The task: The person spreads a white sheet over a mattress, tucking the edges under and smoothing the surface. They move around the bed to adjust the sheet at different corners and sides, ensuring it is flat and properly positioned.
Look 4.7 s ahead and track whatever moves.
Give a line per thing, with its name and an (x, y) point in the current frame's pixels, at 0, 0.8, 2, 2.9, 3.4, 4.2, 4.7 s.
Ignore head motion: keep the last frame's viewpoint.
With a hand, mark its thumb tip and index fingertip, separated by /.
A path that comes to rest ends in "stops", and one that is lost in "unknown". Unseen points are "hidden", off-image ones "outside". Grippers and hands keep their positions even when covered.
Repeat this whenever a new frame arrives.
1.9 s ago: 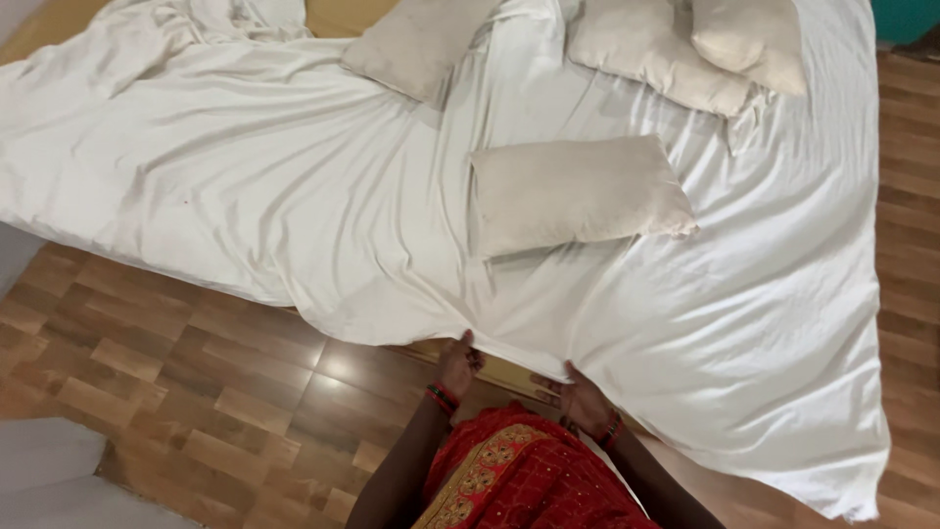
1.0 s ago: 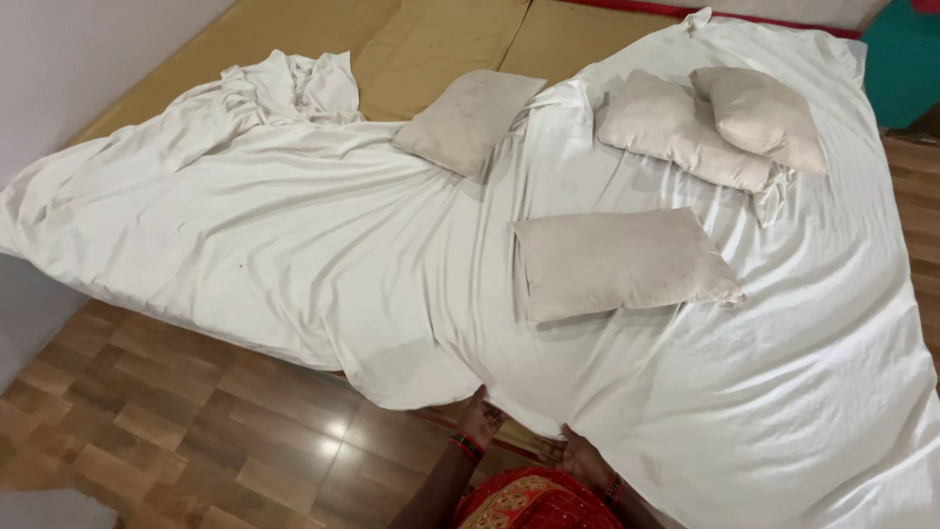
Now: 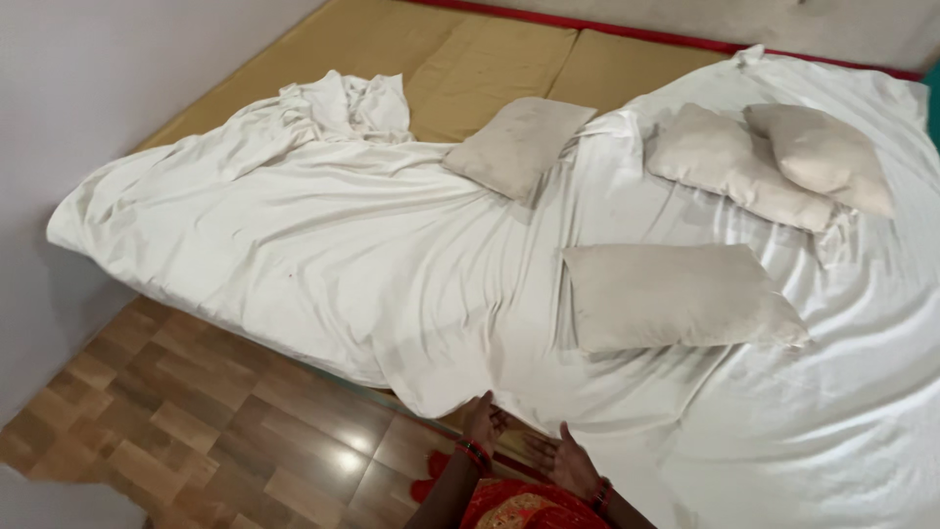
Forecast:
white bed sheet: (521, 272) (485, 257) (461, 257) (421, 249) (395, 249) (368, 250) (374, 253)
left hand: (492, 390)/(494, 406) (460, 355)/(454, 353) (405, 349)/(409, 339) (369, 329)/(372, 319) (356, 361)/(366, 356) (297, 337)/(303, 333) (297, 349)/(311, 345)
right hand: (560, 415)/(521, 431) (520, 370)/(508, 377) (474, 369)/(443, 382) (435, 359)/(419, 369) (388, 346)/(366, 356) (373, 359)/(352, 363) (337, 361)/(312, 373)

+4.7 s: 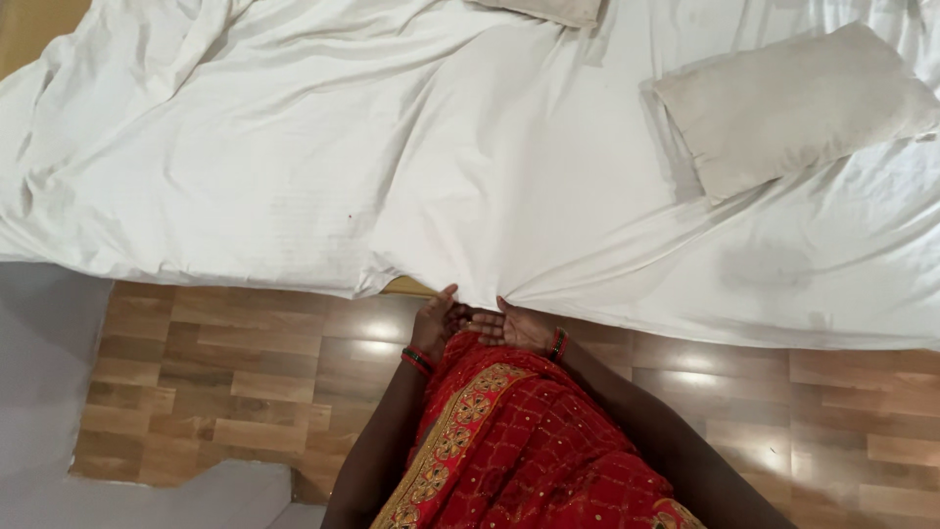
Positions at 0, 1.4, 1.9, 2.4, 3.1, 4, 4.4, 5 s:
white bed sheet: (492, 154) (412, 147) (401, 155) (370, 148) (354, 143) (319, 128) (309, 127) (274, 121)
left hand: (449, 299)/(454, 287) (422, 290)/(443, 276) (329, 275)/(354, 276) (304, 260)/(316, 273) (270, 253)/(274, 260) (275, 262)/(294, 264) (199, 255)/(232, 265) (152, 263)/(154, 278)
right hand: (501, 297)/(474, 316) (405, 296)/(414, 308) (404, 262)/(390, 279) (357, 255)/(327, 294) (340, 267)/(320, 271) (292, 244)/(300, 249) (287, 242)/(299, 258) (218, 257)/(203, 291)

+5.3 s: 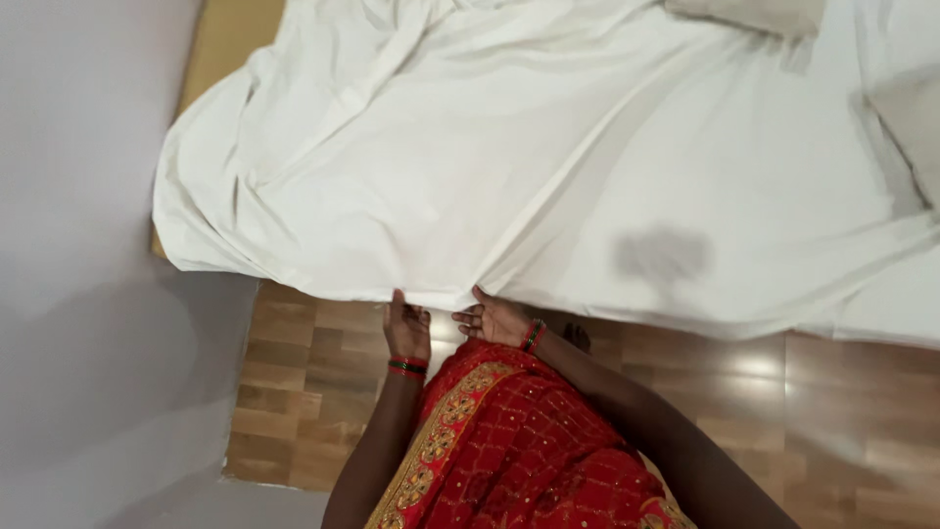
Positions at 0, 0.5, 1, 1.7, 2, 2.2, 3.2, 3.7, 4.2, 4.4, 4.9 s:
white bed sheet: (566, 162) (530, 178) (473, 178) (439, 150) (440, 140) (442, 139) (412, 168) (396, 164) (376, 178) stops
left hand: (398, 291)/(403, 300) (353, 295)/(354, 301) (331, 273)/(338, 272) (289, 255)/(291, 253) (283, 261)/(282, 266) (276, 250)/(274, 260) (211, 255)/(221, 256) (187, 258)/(197, 258) (154, 282)/(158, 283) (153, 285)/(149, 282) (165, 268)/(172, 263)
right hand: (478, 286)/(464, 311) (454, 293)/(430, 314) (384, 278)/(372, 291) (365, 271)/(374, 276) (342, 275)/(346, 295) (317, 278)/(322, 287) (284, 318)/(297, 323) (282, 308)/(285, 314) (331, 287)/(327, 291) (316, 320)/(313, 332) (268, 305)/(278, 308)

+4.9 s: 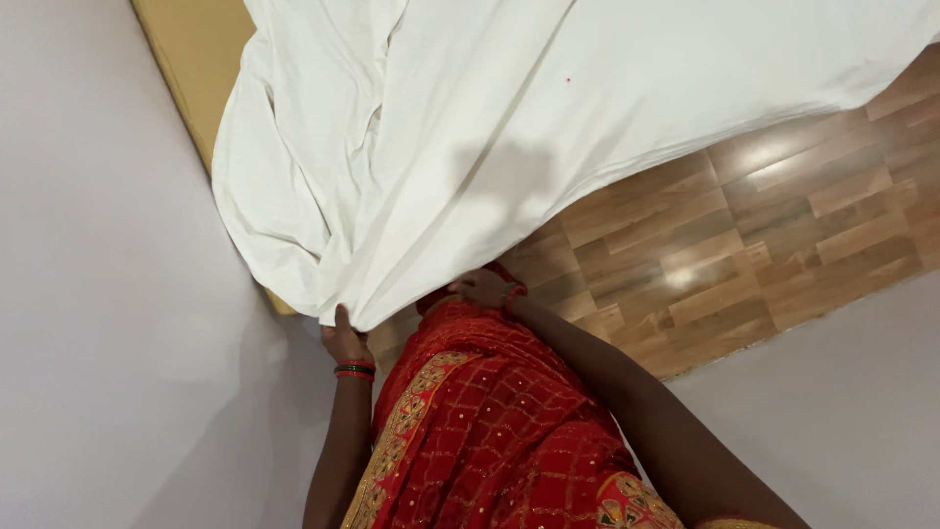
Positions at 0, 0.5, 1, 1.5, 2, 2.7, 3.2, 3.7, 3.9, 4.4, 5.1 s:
white bed sheet: (492, 103) (489, 96) (480, 114) (552, 115) (463, 135) (457, 157) (499, 153) (487, 188) (486, 202) (475, 199) (504, 143)
left hand: (341, 305)/(338, 298) (355, 298)/(358, 298) (214, 345)/(227, 320) (353, 302)/(334, 296) (363, 324)/(363, 311) (268, 317)/(240, 306) (288, 319)/(290, 298) (405, 335)/(407, 327) (404, 334)/(407, 321) (411, 337)/(408, 332) (316, 293)/(309, 279)
right hand: (449, 288)/(449, 288) (389, 314)/(374, 296) (411, 329)/(404, 330) (412, 296)/(406, 284) (390, 310)/(399, 312) (397, 366)/(386, 356) (456, 321)/(451, 311) (487, 326)/(483, 321) (487, 326)/(481, 323) (439, 329)/(455, 328) (425, 286)/(424, 279)

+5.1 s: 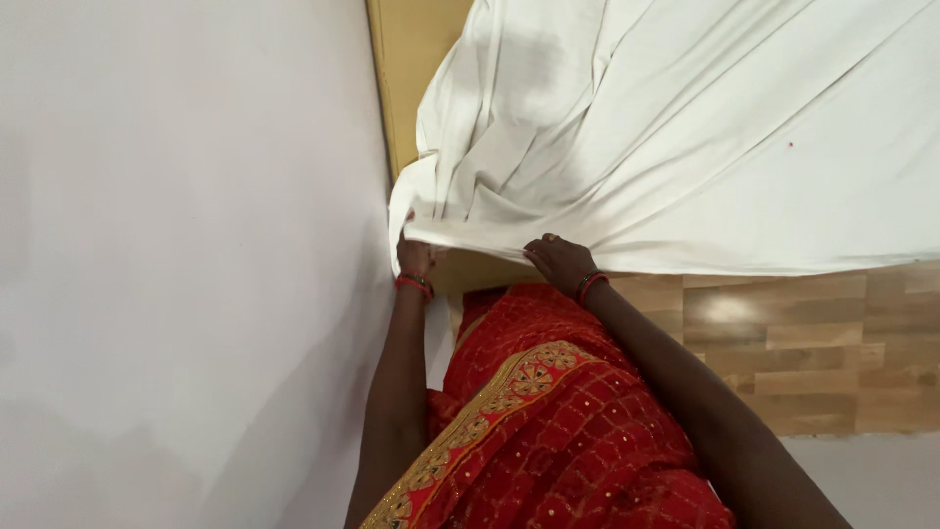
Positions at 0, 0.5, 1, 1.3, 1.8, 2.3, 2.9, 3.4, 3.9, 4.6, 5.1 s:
white bed sheet: (668, 140) (656, 157) (668, 149) (663, 152) (676, 131) (700, 92) (622, 113) (643, 138) (650, 135) (743, 107) (773, 96)
left hand: (419, 227)/(414, 212) (388, 286)/(386, 248) (416, 317)/(401, 297) (509, 309)/(502, 281) (446, 261)/(444, 256) (388, 93)/(393, 84) (423, 200)/(415, 202) (436, 259)/(420, 238) (476, 267)/(477, 249) (539, 274)/(537, 272) (530, 280)/(527, 276)
right hand: (531, 258)/(530, 251) (541, 286)/(534, 272) (565, 293)/(559, 285) (549, 292)/(543, 285) (573, 249)/(569, 250) (598, 200)/(601, 197) (604, 248)/(604, 240) (599, 281)/(595, 281) (586, 282)/(577, 271) (614, 255)/(629, 249) (658, 255)/(648, 261)

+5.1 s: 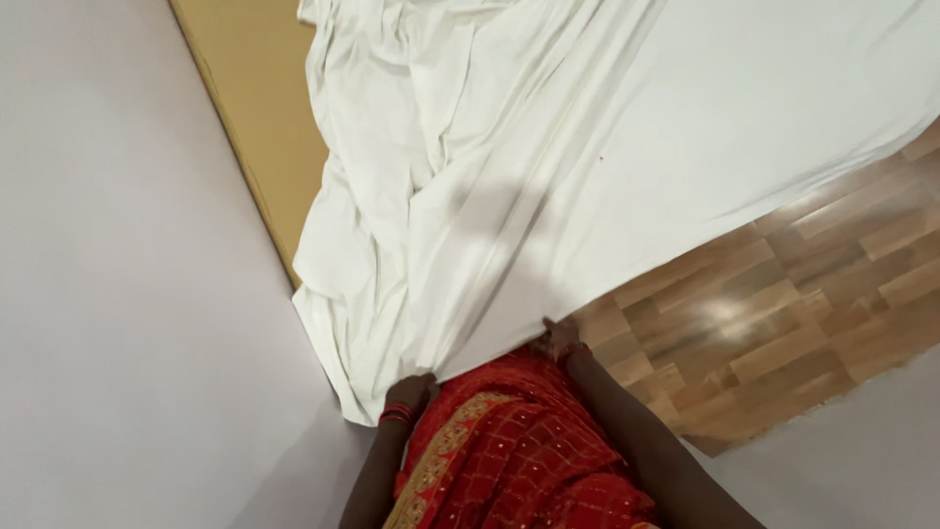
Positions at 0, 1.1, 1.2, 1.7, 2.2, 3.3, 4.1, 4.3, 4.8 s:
white bed sheet: (558, 154) (669, 103) (680, 105) (715, 100) (713, 102) (724, 55) (737, 68) (756, 63) (787, 68)
left hand: (437, 385)/(436, 381) (540, 336)/(539, 334) (538, 338)/(534, 332) (629, 303)/(623, 277) (624, 300)/(627, 293) (702, 241)/(696, 241) (684, 236)/(677, 224) (791, 210)/(781, 181) (822, 224)/(815, 218)
right hand: (541, 313)/(539, 320) (623, 267)/(619, 273) (630, 266)/(629, 273) (638, 271)/(635, 279) (690, 244)/(687, 251) (785, 182)/(781, 187) (789, 166)/(778, 173) (788, 176)/(777, 181) (833, 180)/(815, 192)

